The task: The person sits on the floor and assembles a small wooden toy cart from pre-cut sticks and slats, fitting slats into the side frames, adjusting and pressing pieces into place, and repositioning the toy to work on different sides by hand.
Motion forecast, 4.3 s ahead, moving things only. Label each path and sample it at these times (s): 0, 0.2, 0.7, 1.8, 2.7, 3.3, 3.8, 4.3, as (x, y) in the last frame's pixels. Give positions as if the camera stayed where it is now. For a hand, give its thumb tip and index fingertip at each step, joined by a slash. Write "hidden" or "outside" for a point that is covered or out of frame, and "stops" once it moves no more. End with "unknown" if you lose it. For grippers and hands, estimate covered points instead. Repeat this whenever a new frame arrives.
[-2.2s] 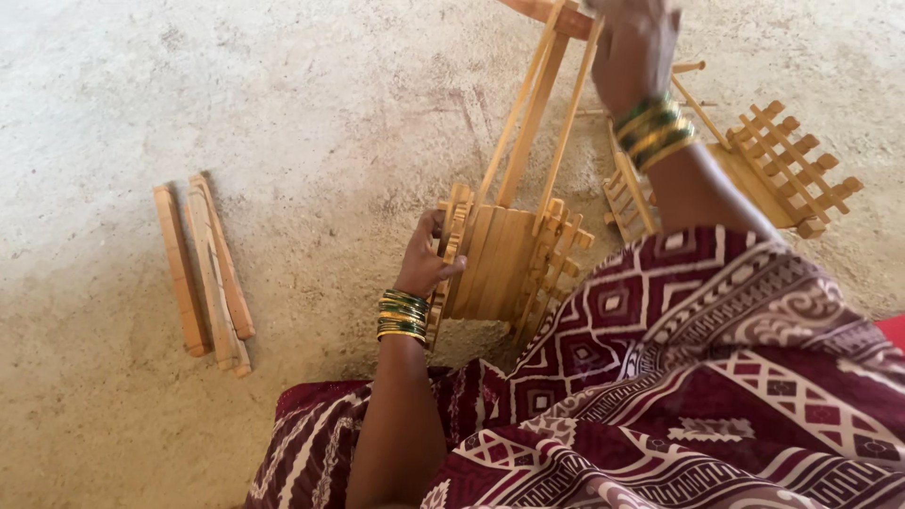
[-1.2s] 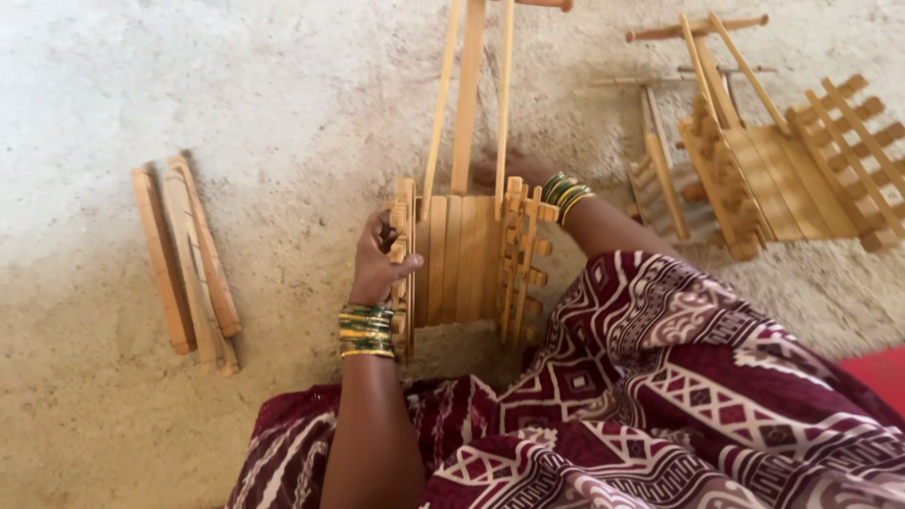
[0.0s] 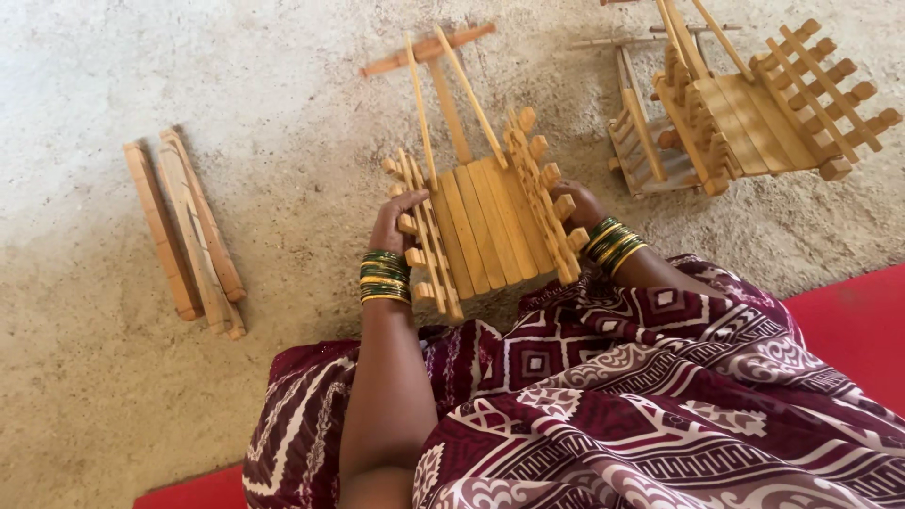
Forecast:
wooden toy cart: (485, 226) (490, 221) (503, 219) (501, 218) (499, 227) (475, 214) stops
small piece of sandpaper: hidden hidden hidden hidden hidden hidden (487, 246) (502, 228)
left hand: (416, 188)/(426, 191) (409, 177)/(427, 184) (421, 228)/(429, 220) (474, 257)/(459, 231) (455, 244)/(425, 214) (448, 243)/(409, 215) (473, 253)/(420, 212) (474, 255)/(424, 216)
right hand: (535, 214)/(532, 195) (543, 184)/(528, 187) (563, 181)/(544, 185) (563, 188)/(555, 181) (583, 206)/(565, 203) (544, 295)/(538, 289) (499, 257)/(491, 239) (502, 253)/(503, 239)

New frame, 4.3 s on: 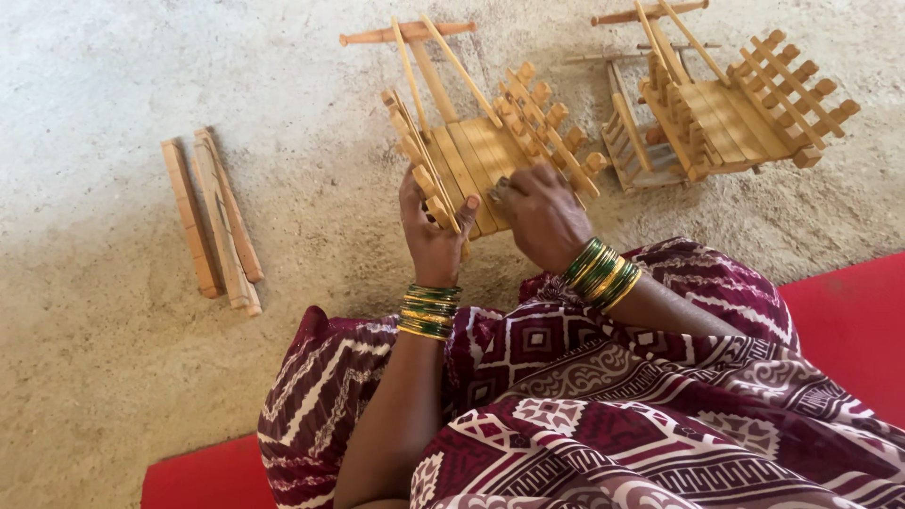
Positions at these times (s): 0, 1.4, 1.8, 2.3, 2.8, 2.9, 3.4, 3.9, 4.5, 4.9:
wooden toy cart: (478, 167) (492, 199) (490, 195) (484, 198) (485, 193) (486, 198) (481, 195) (486, 198) (478, 198) (477, 200)
small piece of sandpaper: (501, 188) hidden hidden hidden hidden hidden (516, 179) (509, 184) (477, 157) hidden
left hand: (476, 199)/(433, 166) (506, 226)/(463, 191) (491, 227)/(457, 208) (484, 232)/(459, 221) (478, 207)/(444, 175) (472, 200)/(444, 165) (460, 203)/(444, 158) (464, 210)/(447, 166) (447, 185)/(429, 138) (448, 189)/(429, 142)
right hand: (501, 206)/(502, 196) (486, 217)/(476, 190) (486, 240)/(480, 202) (484, 211)/(491, 179) (485, 214)/(485, 183) (483, 210)/(482, 181) (462, 198)/(458, 167) (507, 205)/(503, 178) (470, 182)/(468, 175) (470, 178)/(465, 166)

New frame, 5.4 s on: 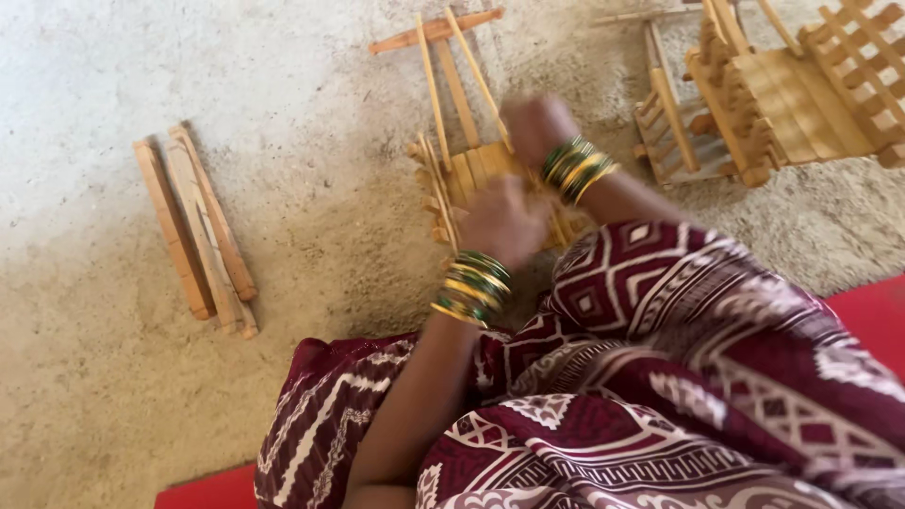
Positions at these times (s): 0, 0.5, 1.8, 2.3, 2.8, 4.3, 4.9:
small piece of sandpaper: hidden hidden (508, 159) (459, 180) (457, 178) (436, 144) (446, 152)
left hand: (545, 213)/(510, 205) (776, 483)/(776, 474) (460, 231)/(427, 192) (452, 223)/(420, 192) (433, 212)/(438, 213) (431, 209)/(422, 195) (434, 210)/(422, 200)
right hand: (517, 118)/(513, 118) outside (490, 184)/(490, 181) (464, 179)/(454, 170) (462, 174)/(461, 172) (437, 142)/(432, 142) (445, 148)/(443, 149)

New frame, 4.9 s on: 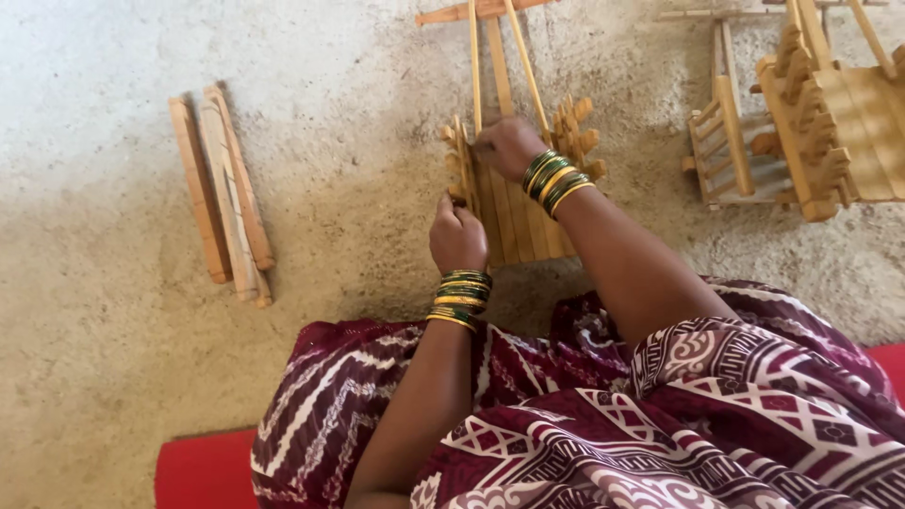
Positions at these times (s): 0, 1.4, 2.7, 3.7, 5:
small piece of sandpaper: (479, 144) hidden hidden hidden (466, 224)
left hand: (459, 206)/(448, 193) (459, 212)/(456, 207) (457, 215)/(457, 210) (460, 218)/(455, 205) (427, 203)/(462, 197)
right hand: (479, 140)/(476, 141) (510, 264)/(491, 245) (536, 231)/(540, 229) (509, 259)/(490, 248) (483, 232)/(462, 218)

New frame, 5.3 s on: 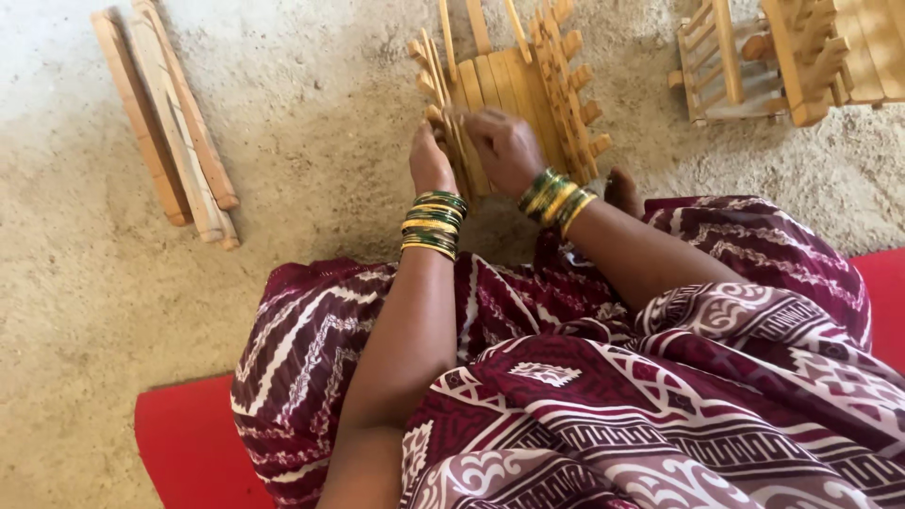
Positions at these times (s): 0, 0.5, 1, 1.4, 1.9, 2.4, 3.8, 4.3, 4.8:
small piece of sandpaper: (458, 117) (449, 73) (426, 37) (423, 64) (426, 37) (439, 53) (482, 168) (501, 83) (524, 114)
left hand: (415, 113)/(443, 109) (420, 117)/(431, 115) (421, 119)/(432, 120) (419, 117)/(438, 114) (421, 119)/(442, 129) (419, 116)/(439, 119) (414, 112)/(435, 114) (414, 111)/(437, 113) (433, 122)/(434, 112)
right hand: (468, 140)/(444, 122) (458, 110)/(446, 80) (431, 39)/(437, 48) (427, 86)/(403, 60) (432, 29)/(431, 37) (458, 71)/(442, 53) (496, 170)/(476, 147) (495, 107)/(493, 70) (509, 122)/(521, 85)

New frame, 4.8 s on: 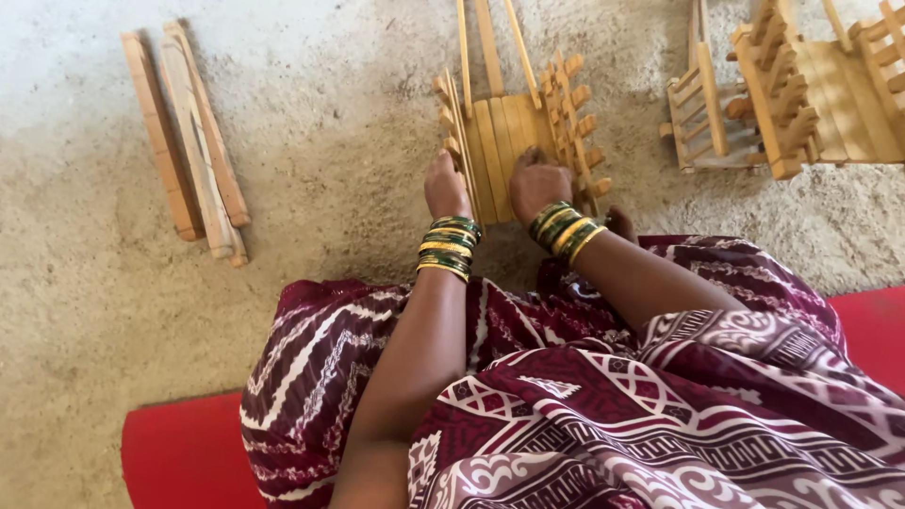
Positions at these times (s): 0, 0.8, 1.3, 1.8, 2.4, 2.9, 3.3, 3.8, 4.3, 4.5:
small piece of sandpaper: (534, 154) (506, 101) (493, 112) (511, 125) (578, 62) (577, 72) (599, 104) (608, 124) (605, 138) (603, 147)
right hand: (521, 160)/(533, 128) (508, 127)/(510, 104) (497, 125)/(496, 101) (510, 139)/(512, 116) (597, 70)/(579, 77) (596, 71)/(573, 71) (619, 112)/(594, 104) (622, 139)/(596, 133) (623, 152)/(601, 148) (618, 155)/(605, 155)

